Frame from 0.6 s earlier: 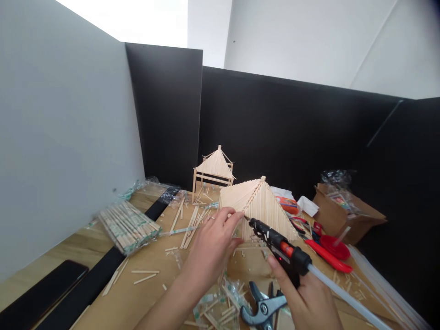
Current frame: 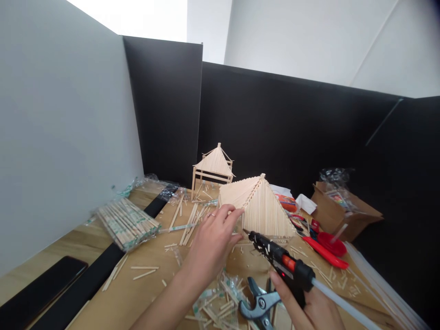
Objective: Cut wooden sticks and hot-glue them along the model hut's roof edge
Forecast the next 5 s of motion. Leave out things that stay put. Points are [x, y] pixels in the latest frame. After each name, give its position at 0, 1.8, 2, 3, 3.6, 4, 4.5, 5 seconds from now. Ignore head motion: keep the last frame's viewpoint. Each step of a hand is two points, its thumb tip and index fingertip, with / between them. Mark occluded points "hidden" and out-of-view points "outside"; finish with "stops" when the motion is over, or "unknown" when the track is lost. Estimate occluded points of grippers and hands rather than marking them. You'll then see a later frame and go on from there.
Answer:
black hot glue gun: [285, 263] [284, 251] [286, 245] [289, 261] [282, 261] [329, 290] [375, 317] [376, 321]
left hand: [236, 233]/[243, 214] [233, 233]/[243, 213] [234, 235]/[242, 211] [233, 234]/[243, 213] [234, 233]/[243, 215] [237, 236]/[243, 213] [245, 238]/[248, 219] [248, 247]/[237, 256]
right hand: [275, 281]/[271, 269] [272, 266]/[270, 260] [272, 260]/[269, 250] [273, 277]/[271, 269] [271, 279]/[269, 270] unknown

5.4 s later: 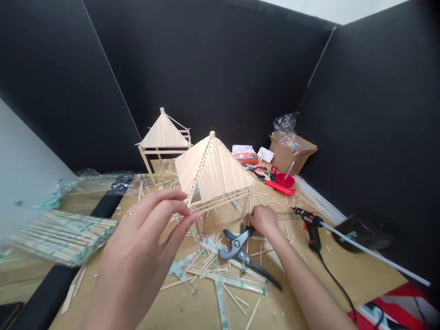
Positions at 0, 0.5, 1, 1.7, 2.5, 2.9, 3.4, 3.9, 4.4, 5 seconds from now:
blue-gray cutting shears: [239, 245] [239, 245] [239, 245] [239, 245] [239, 245] [239, 245] [239, 245] [239, 246] [260, 233] [257, 227]
pen with clear barrel: [242, 244] [242, 244] [242, 244] [242, 244] [242, 244] [242, 244] [242, 244] [242, 244] [242, 244] [229, 242]
long wooden stick: hidden [278, 192] [209, 233] [205, 232] stops
left hand: [192, 214]/[185, 220] [174, 197]/[180, 189] [194, 188]/[184, 164] [196, 188]/[190, 167] stops
right hand: [248, 211]/[251, 207] [274, 196]/[267, 195] [207, 220]/[205, 228] [205, 217]/[203, 227] [263, 226]/[260, 228] [275, 238]/[274, 237] [259, 241]/[254, 242] [247, 263]/[247, 264] [267, 247]/[266, 248] [237, 242]/[229, 245]

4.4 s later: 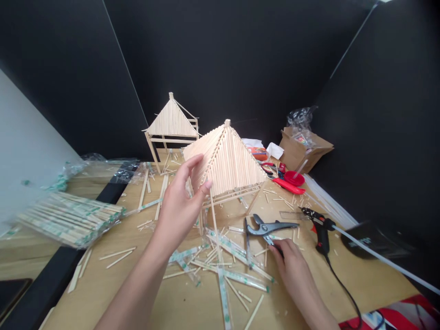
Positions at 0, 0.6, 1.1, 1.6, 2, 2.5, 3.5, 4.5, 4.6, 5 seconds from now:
pen with clear barrel: [247, 243] [236, 237] [268, 201] [271, 226] [264, 231] [252, 236] [250, 235] [256, 267] [258, 273] [277, 290]
long wooden stick: [215, 225] [215, 224] [214, 227] [213, 226] [214, 226] [213, 227] [214, 227] [223, 226] [227, 234] [247, 236]
left hand: [211, 182]/[205, 158] [210, 181]/[204, 158] [209, 180]/[204, 157] [209, 181]/[204, 158] [208, 180]/[203, 157] [209, 181]/[203, 157] [209, 181]/[203, 157] [206, 184]/[205, 157] [208, 193]/[214, 166] [242, 226]/[242, 208]
right hand: [273, 245]/[272, 245] [242, 237]/[234, 240] [259, 189]/[242, 193] [227, 197]/[224, 200] [228, 199]/[227, 197] [219, 203]/[222, 214] [220, 201]/[223, 212] [226, 235]/[227, 244] [233, 242]/[233, 251] [255, 253]/[254, 265]

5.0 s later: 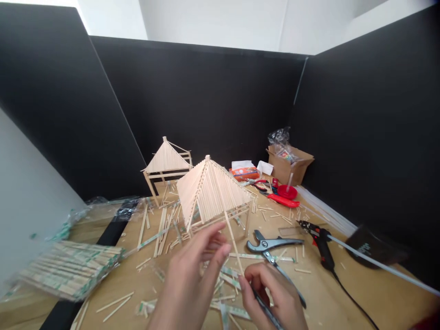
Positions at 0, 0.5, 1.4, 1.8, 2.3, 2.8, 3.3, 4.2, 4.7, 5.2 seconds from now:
blue-gray cutting shears: [266, 246] [266, 246] [280, 277] [272, 281] [271, 275] [271, 263] [280, 264] [278, 268] [279, 257] [260, 262]
pen with clear barrel: [269, 313] [257, 301] stops
long wooden stick: [239, 259] [234, 248] [249, 259] [251, 274] [251, 271] [250, 262] [252, 278] [248, 291] [246, 298] hidden
left hand: [225, 248]/[225, 231] [241, 255]/[245, 247] [247, 257]/[252, 270] [249, 268]/[257, 288] [249, 265]/[256, 286] [251, 263]/[257, 274] [273, 258]/[267, 263] unknown
right hand: [247, 276]/[248, 290] [263, 269]/[249, 259] [299, 286]/[285, 257] [280, 278]/[275, 251] [280, 275]/[276, 250] [279, 269]/[276, 249] [286, 280]/[281, 274] [283, 285]/[294, 297] [284, 271]/[290, 276] [266, 284]/[269, 258]

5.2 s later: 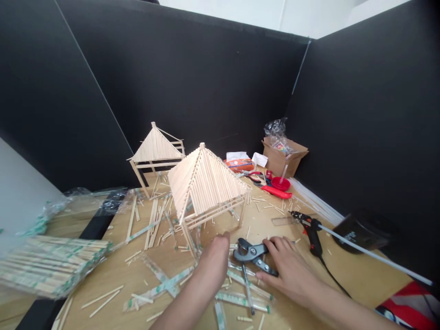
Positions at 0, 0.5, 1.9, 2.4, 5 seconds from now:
blue-gray cutting shears: [256, 254] [247, 264] stops
short cut piece of wooden stick: hidden [246, 234] [194, 213] [191, 206] [193, 206]
left hand: [222, 257]/[233, 250] [227, 248]/[235, 255] [187, 220]/[188, 201] [180, 219]/[190, 196] [188, 216]/[189, 197]
right hand: [259, 273]/[262, 247] [247, 233]/[246, 227] [196, 212]/[197, 218] [197, 218]/[188, 210] unknown

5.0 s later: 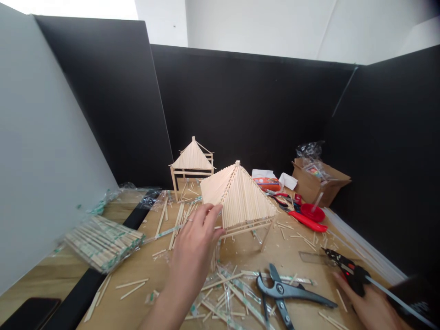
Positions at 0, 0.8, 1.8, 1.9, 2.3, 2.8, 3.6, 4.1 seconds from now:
black hot glue gun: hidden [347, 268] [263, 247] [263, 246] [259, 236] [261, 244] [264, 253] [265, 257]

